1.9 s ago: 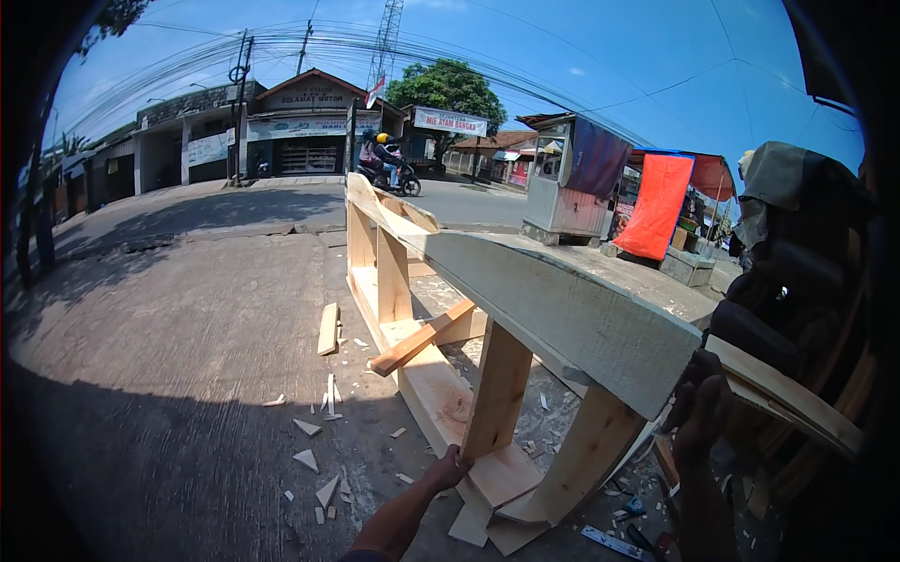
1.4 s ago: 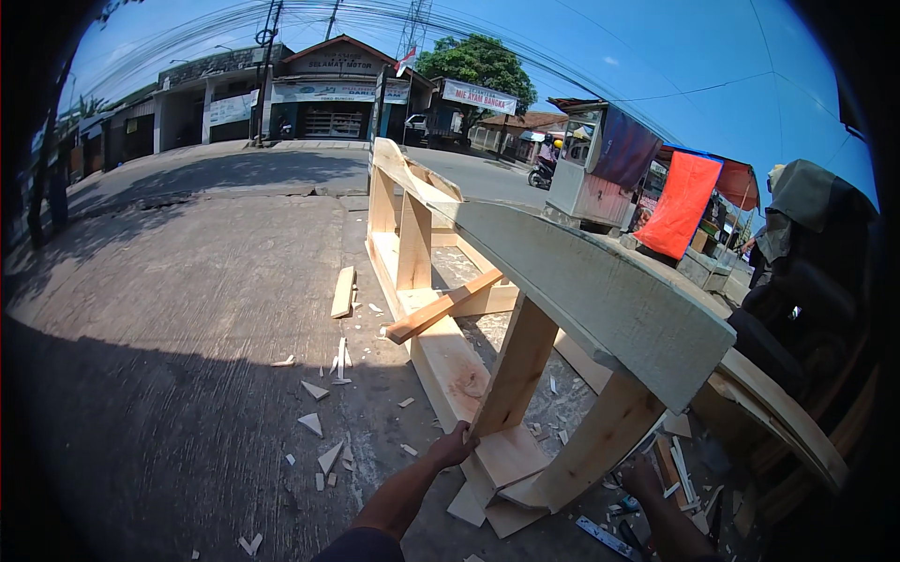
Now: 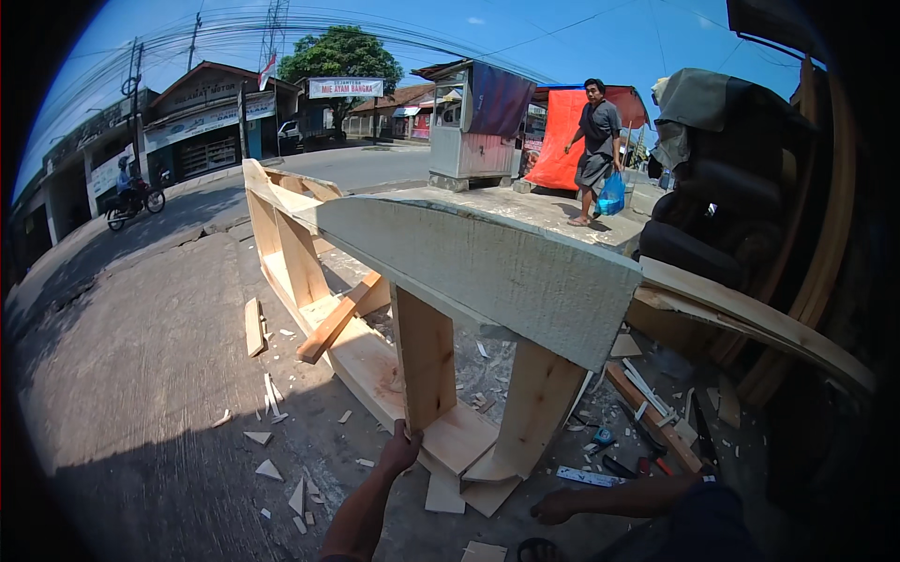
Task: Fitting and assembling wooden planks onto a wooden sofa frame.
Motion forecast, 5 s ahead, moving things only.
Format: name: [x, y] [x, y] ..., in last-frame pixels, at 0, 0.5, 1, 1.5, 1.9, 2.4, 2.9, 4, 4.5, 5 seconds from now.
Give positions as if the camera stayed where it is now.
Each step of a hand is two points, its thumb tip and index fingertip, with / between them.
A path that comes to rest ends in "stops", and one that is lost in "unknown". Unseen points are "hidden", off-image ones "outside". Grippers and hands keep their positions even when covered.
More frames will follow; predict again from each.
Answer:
left hand: [420, 430]/[405, 423] [420, 433]/[405, 426] [400, 445]/[390, 436] [422, 488]/[406, 479] [410, 510]/[395, 492] [516, 559]/[476, 561] outside [113, 471]/[126, 459] outside [243, 550]/[211, 557]
right hand: [541, 521]/[536, 515] [607, 441]/[607, 437] [548, 373]/[546, 372] [511, 397]/[507, 399] [507, 382]/[502, 383] [565, 337]/[568, 336] [563, 349]/[566, 348] [541, 396]/[550, 396] [552, 386]/[558, 384] [540, 465]/[512, 442]

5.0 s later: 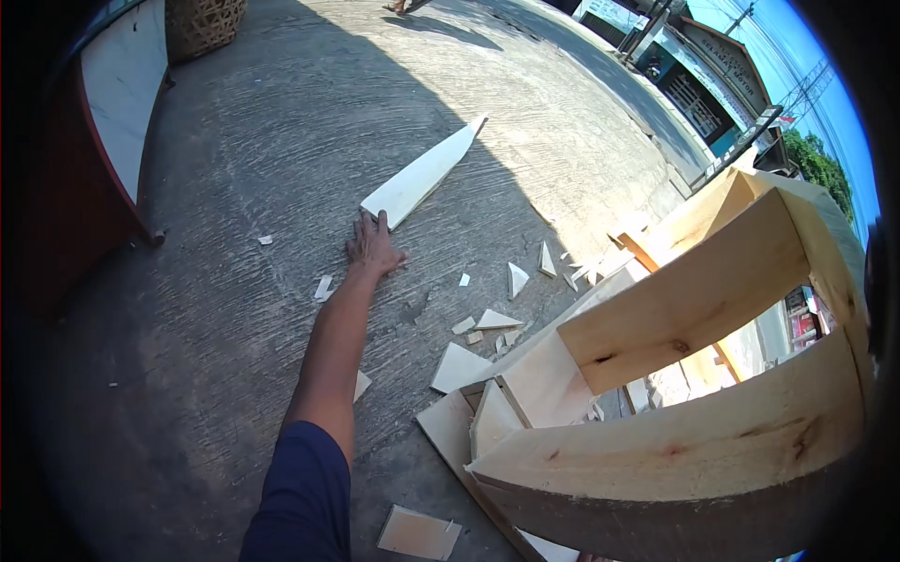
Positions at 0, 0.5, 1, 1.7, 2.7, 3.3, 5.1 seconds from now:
curved tapered wooden plank: [422, 176] [420, 175] [397, 194] hidden [662, 38] [676, 32] [793, 131]
left hand: [406, 249]/[380, 207] [400, 231]/[372, 207] [313, 219]/[325, 229] unknown
right hand: outside/[577, 547] outside [553, 542]/[584, 510] [577, 462]/[570, 436] [581, 455]/[575, 442] [608, 456]/[606, 440] [591, 463]/[589, 456]

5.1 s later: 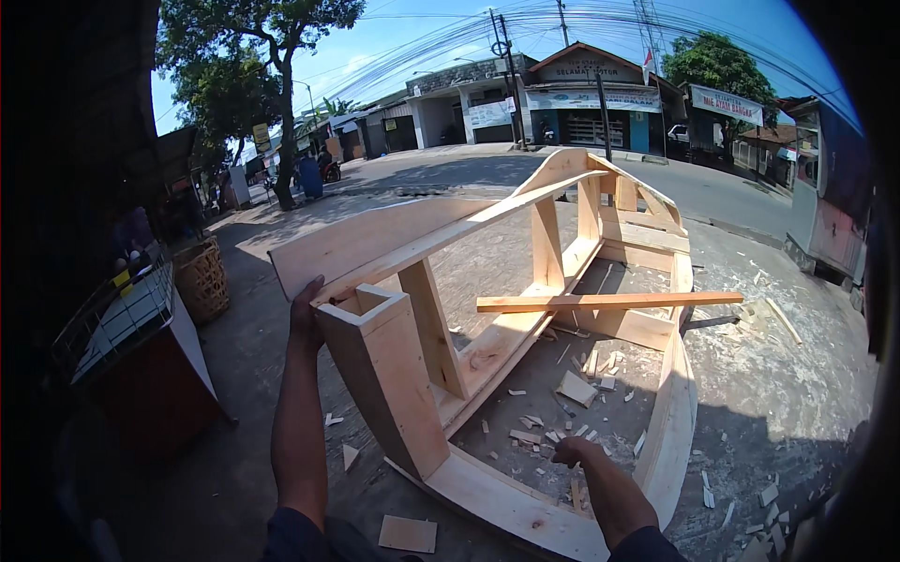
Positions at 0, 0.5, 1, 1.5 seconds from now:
right hand: [555, 458]/[561, 455] [620, 463]/[622, 464] [626, 471]/[629, 473] [625, 473]/[629, 473]

